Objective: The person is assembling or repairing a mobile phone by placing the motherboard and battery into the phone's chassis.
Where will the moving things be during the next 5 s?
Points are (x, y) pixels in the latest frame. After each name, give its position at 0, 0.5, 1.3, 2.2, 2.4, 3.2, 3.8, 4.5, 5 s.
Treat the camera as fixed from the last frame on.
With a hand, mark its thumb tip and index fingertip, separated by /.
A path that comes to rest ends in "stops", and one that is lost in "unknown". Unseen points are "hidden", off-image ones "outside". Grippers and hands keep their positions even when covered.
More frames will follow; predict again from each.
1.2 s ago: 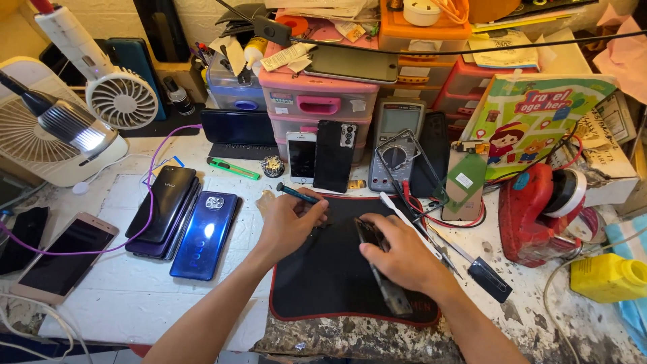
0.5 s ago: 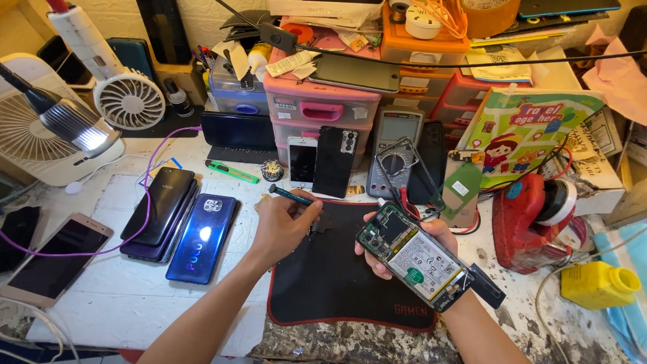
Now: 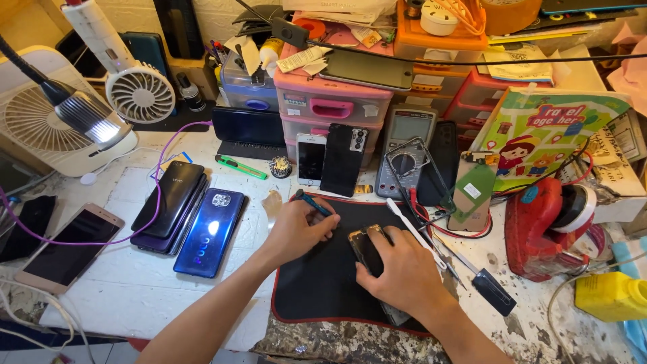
teal precision screwdriver: (315, 205) (336, 227) (340, 228) (348, 222) (346, 222) (346, 223) (345, 226) (351, 238) (353, 248)
left hand: (339, 218)/(336, 225) (351, 237)/(348, 244) (353, 237)/(346, 244) (358, 231)/(342, 241) (352, 232)/(336, 243) (351, 233)/(338, 242) (352, 237)/(342, 245) (358, 250)/(346, 259) (357, 255)/(342, 264)
right hand: (359, 266)/(370, 229) (356, 273)/(371, 233) (356, 274)/(373, 239) stops

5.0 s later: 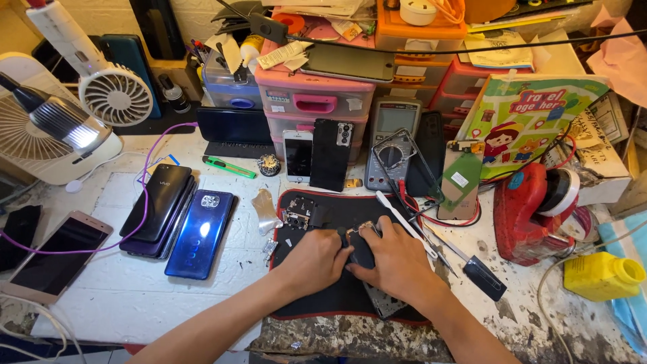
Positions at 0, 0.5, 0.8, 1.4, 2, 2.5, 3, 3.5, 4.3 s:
teal precision screwdriver: (344, 241) (339, 236) (310, 208) (321, 220) (326, 224) (322, 222) (328, 221) (335, 218) (350, 224)
left hand: (348, 247)/(334, 258) (352, 246)/(329, 260) (329, 221)/(319, 236) (337, 231)/(331, 243) (339, 232)/(321, 243) (337, 231)/(323, 245) (340, 229)/(324, 240) (342, 226)/(328, 237) (353, 228)/(338, 237)
right hand: (353, 267)/(363, 235) (354, 270)/(361, 236) (358, 283)/(343, 251) (356, 284)/(349, 245) (355, 284)/(350, 247) (356, 284)/(351, 247) (357, 283)/(354, 249) (361, 283)/(358, 253) (359, 283)/(361, 261)

